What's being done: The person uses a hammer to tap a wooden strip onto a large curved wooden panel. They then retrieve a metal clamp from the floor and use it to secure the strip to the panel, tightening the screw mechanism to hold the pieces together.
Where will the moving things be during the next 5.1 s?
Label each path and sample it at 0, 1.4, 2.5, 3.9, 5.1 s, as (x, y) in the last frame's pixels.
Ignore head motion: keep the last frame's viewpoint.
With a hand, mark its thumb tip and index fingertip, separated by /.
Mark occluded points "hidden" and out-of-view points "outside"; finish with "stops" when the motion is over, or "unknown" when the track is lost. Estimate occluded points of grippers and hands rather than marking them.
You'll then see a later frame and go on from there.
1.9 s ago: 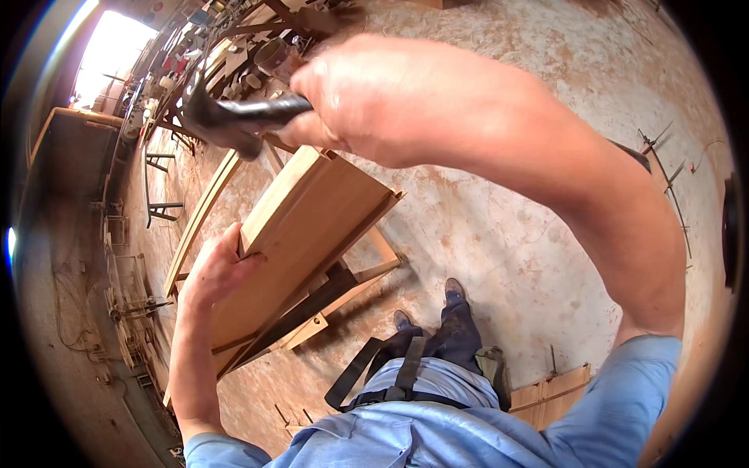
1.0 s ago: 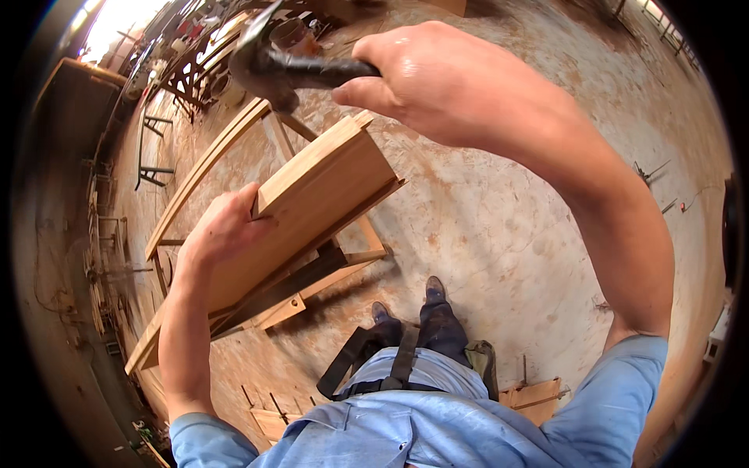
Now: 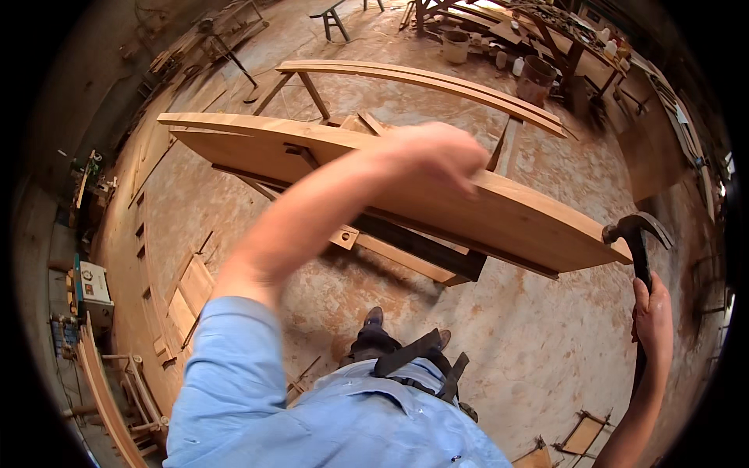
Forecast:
black claw hammer: (640, 267) (601, 216) (526, 176) (503, 184) (487, 187)
large curved wooden panel with edge strip: (392, 193) (374, 181) (348, 172) (367, 167) (324, 168)
left hand: (463, 195)/(466, 174) (394, 159)/(396, 146) (327, 143)/(342, 89) (274, 154)/(297, 104) (251, 121)/(269, 136)
right hand: (639, 277)/(639, 287) (596, 219)/(599, 237) (499, 179)/(508, 166) (467, 182)/(474, 172) (471, 183)/(476, 163)

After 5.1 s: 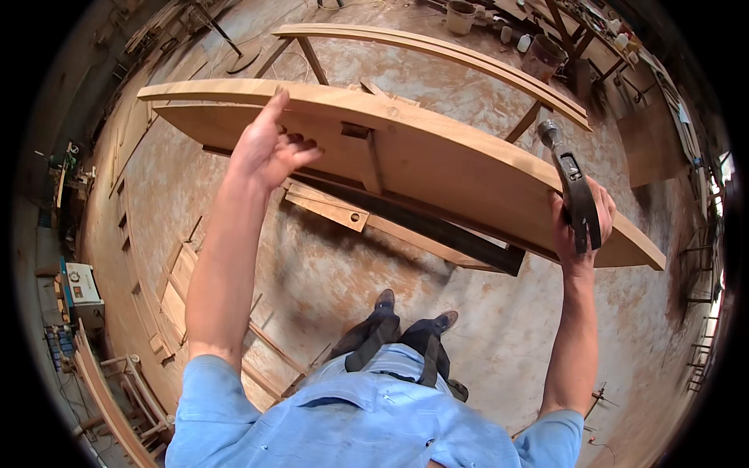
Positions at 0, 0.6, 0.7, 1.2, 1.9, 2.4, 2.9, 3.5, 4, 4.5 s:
black claw hammer: (576, 201) (562, 199) (562, 200) (590, 291) (592, 332) (590, 346) (580, 338) (583, 319) (588, 311) (596, 296)
large curved wooden panel with edge strip: (398, 158) (409, 162) (412, 161) (395, 210) (367, 274) (373, 287) (378, 264) (388, 224) (399, 221) (390, 234)
left hand: (287, 88)/(302, 107) (314, 71)/(320, 95) (309, 73)/(320, 99) (270, 151)/(297, 158) (264, 284)/(277, 269) (279, 318)/(296, 303) (301, 319)/(315, 300) (311, 271)/(328, 249) (310, 260)/(327, 245) (318, 256)/(329, 249)
right hand: (558, 193)/(568, 175) (555, 194)/(568, 174) (554, 196)/(567, 174) (546, 286)/(561, 260) (591, 309)/(586, 325) (601, 303)/(599, 315) (597, 300)/(592, 307) (603, 279)/(594, 281) (609, 268)/(605, 277) (587, 269)/(593, 269)

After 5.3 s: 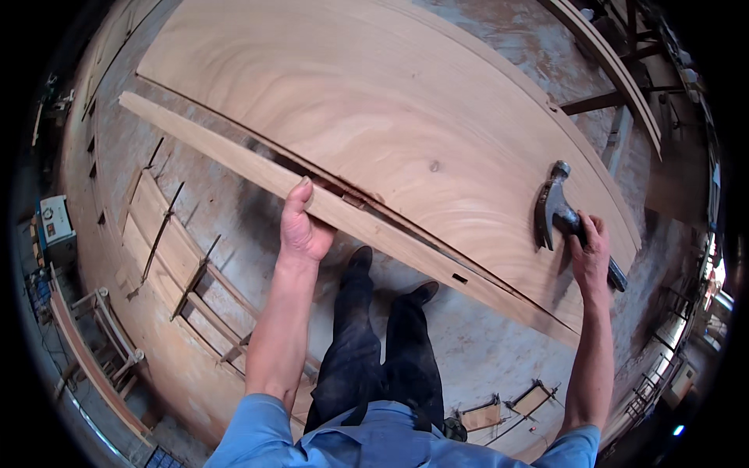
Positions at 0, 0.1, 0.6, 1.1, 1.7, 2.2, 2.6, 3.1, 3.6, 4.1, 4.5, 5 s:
large curved wooden panel with edge strip: (398, 152) (403, 141) (417, 142) (442, 164) (445, 126) stops
left hand: (305, 181)/(320, 172) (307, 180)/(322, 170) (299, 173)/(320, 165) (285, 157)/(314, 154) (345, 147)/(363, 147) (473, 153)/(460, 141) (603, 314)/(608, 307) (405, 386)/(401, 378) (396, 407)/(398, 408) (334, 379)/(334, 376) (248, 349)/(259, 340) (119, 230)/(132, 225)
right hand: (575, 240)/(581, 214) (573, 241)/(581, 214) (568, 305)/(597, 284) (487, 381)/(510, 369) (529, 423)/(548, 417) (491, 424)/(489, 421) (511, 421)/(505, 426) (573, 380)/(567, 384) (539, 363)/(536, 358) (406, 315)/(411, 301) (211, 239)/(217, 231) (147, 138)/(157, 136)

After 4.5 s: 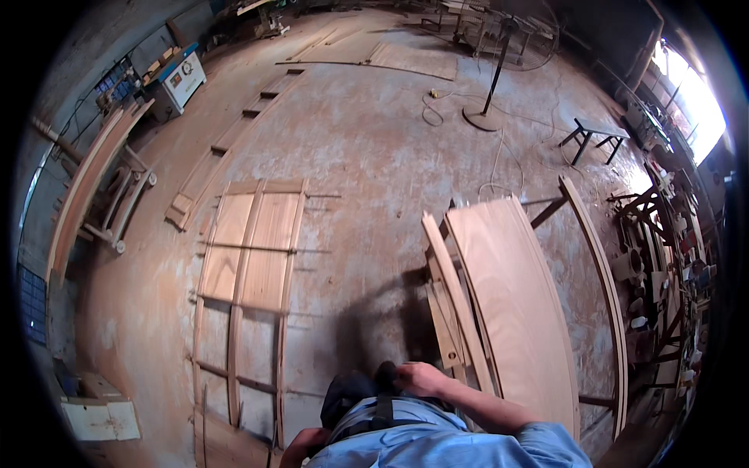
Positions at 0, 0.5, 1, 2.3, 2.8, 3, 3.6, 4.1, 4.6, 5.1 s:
left hand: (326, 436)/(332, 433) (293, 270)/(301, 276) (328, 133)/(331, 142) (324, 48)/(327, 53) (324, 16)/(327, 17) (325, 13)/(327, 14) (337, 2)/(337, 4) outside outside outside
right hand: (395, 384)/(393, 376) (383, 250)/(382, 248) (393, 153)/(390, 162) (369, 28)/(369, 33) (360, 13)/(360, 18) (357, 10)/(357, 14) (362, 2)/(363, 5) outside/(369, 0) outside outside

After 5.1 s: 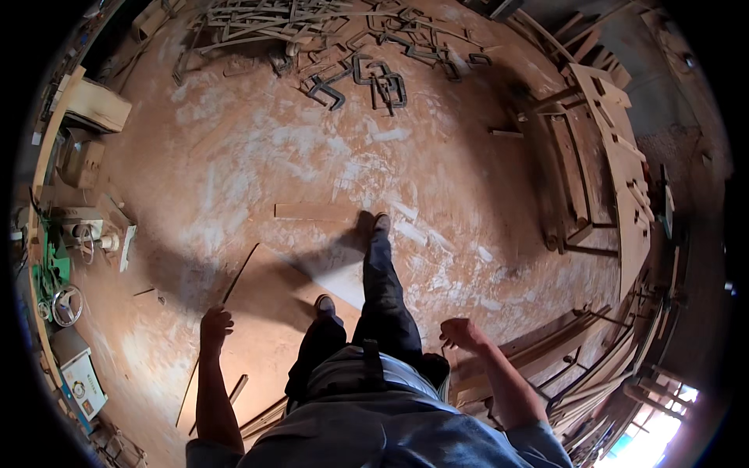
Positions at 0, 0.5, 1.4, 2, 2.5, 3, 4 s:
metal C-clamp: (392, 91) (392, 91) (392, 91) (392, 91) (392, 91) (388, 92) (361, 81)
left hand: (227, 317)/(226, 311) (318, 296)/(313, 297) (405, 185)/(395, 185) (393, 166)/(386, 167) (401, 190)/(395, 190) (382, 143)/(375, 143) (390, 133)/(377, 143)
right hand: (442, 326)/(438, 332) (429, 150)/(430, 160) (420, 129)/(422, 133) (381, 128)/(384, 130) (368, 121)/(371, 123) (382, 100)/(391, 99) (386, 85)/(391, 84)

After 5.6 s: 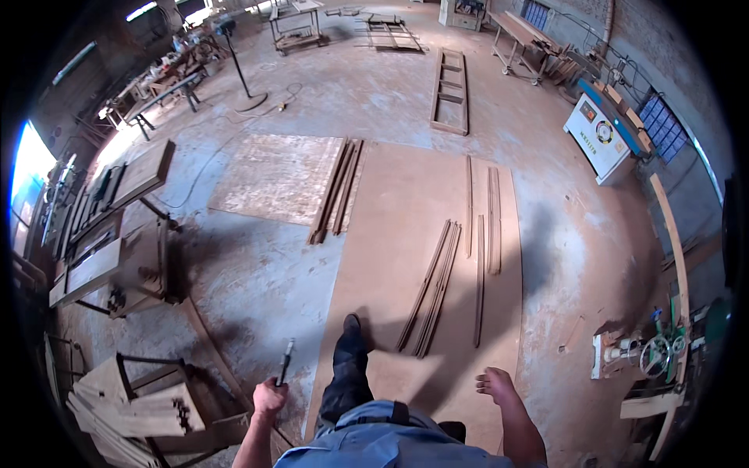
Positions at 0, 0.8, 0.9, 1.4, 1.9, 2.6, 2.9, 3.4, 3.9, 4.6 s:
metal C-clamp: (282, 372) (320, 132) (329, 115) (330, 62) (324, 38) outside outside outside outside outside
left hand: (284, 386)/(280, 386) (314, 180)/(313, 189) (325, 160)/(324, 169) (325, 96)/(323, 99) (319, 63)/(319, 66) (318, 14)/(318, 14) (325, 6)/(324, 6) outside outside (324, 1)/(321, 0)
right hand: (487, 370)/(482, 375) (462, 150)/(460, 154) (459, 113)/(457, 117) (433, 104)/(433, 107) (397, 38)/(397, 41) (373, 24)/(373, 27) (359, 9)/(359, 10) outside outside outside

